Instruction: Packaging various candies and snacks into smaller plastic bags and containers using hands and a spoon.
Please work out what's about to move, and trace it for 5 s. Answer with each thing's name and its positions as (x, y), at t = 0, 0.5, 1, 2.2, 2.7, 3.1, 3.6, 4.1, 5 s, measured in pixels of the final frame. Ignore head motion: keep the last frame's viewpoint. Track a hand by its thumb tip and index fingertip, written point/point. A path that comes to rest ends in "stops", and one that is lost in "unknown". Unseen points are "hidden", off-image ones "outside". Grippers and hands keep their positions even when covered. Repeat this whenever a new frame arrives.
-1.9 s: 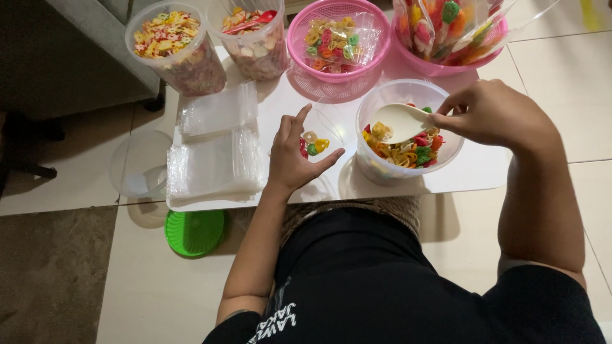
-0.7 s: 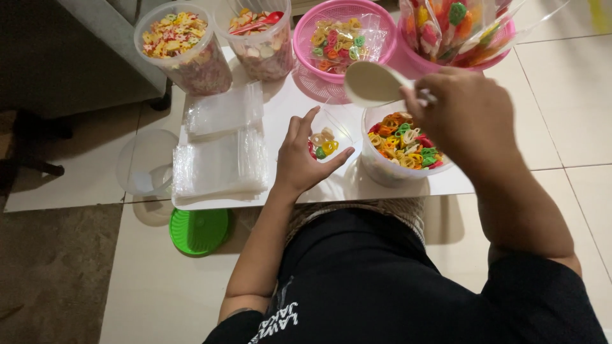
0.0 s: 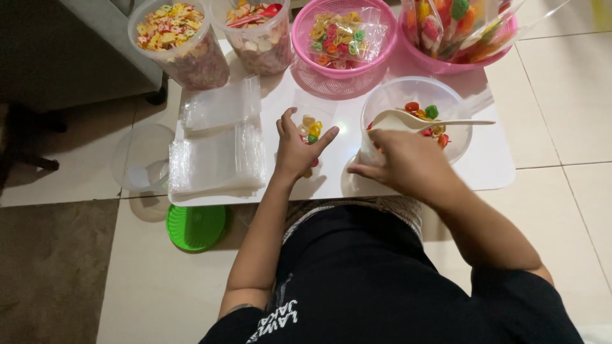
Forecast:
white plastic spoon: (426, 122) (475, 102) (491, 102) stops
clear tub of colorful snacks: (414, 129) (458, 112) (472, 108) stops
small clear bag of colorful snacks: (311, 137) (310, 137) (320, 130) (318, 139) (317, 141) (317, 143) (318, 150) (318, 153) (320, 154)
left hand: (339, 133)/(296, 111) (312, 130)/(291, 110) (323, 124)/(307, 104) (325, 126)/(320, 122) (325, 126)/(319, 123) (319, 124)/(320, 121) (314, 122)/(320, 117) (315, 123)/(317, 119) (316, 120)/(325, 121)
right hand: (356, 170)/(374, 151) (414, 138)/(421, 125) (331, 153)/(345, 118) (310, 153)/(316, 145) (310, 151)/(311, 145) (311, 146)/(313, 143) (312, 142)/(312, 138) (313, 140)/(314, 139) (314, 133)/(314, 129)

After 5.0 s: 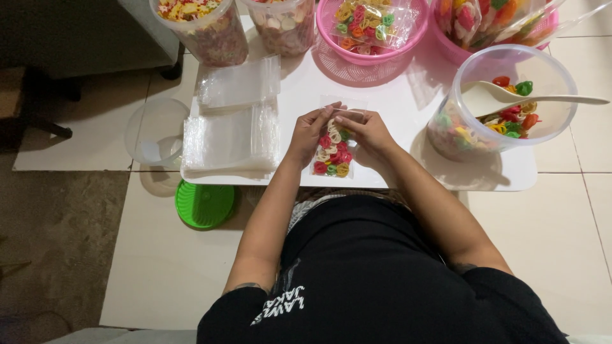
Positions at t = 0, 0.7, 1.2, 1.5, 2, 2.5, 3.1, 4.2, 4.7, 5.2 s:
small clear bag of colorful snacks: (335, 141) (338, 140) (337, 142) (338, 143) (339, 142) (339, 143) (340, 148) (332, 136) (340, 126) (337, 123)
left hand: (334, 105)/(344, 107) (345, 114)/(346, 116) (337, 109)/(338, 112) (338, 110)/(337, 112) (332, 106)/(337, 112) (330, 108)/(336, 113) (343, 112)/(342, 115) (320, 102)/(321, 101) (334, 114)/(336, 112) (330, 105)/(335, 112)
right hand: (331, 118)/(330, 115) (341, 117)/(341, 115) (341, 110)/(340, 111) (336, 114)/(337, 114) (338, 110)/(338, 112) (348, 104)/(342, 118) (334, 115)/(338, 114) (333, 150)/(333, 148) (333, 137)/(336, 133) (336, 131)/(336, 133)

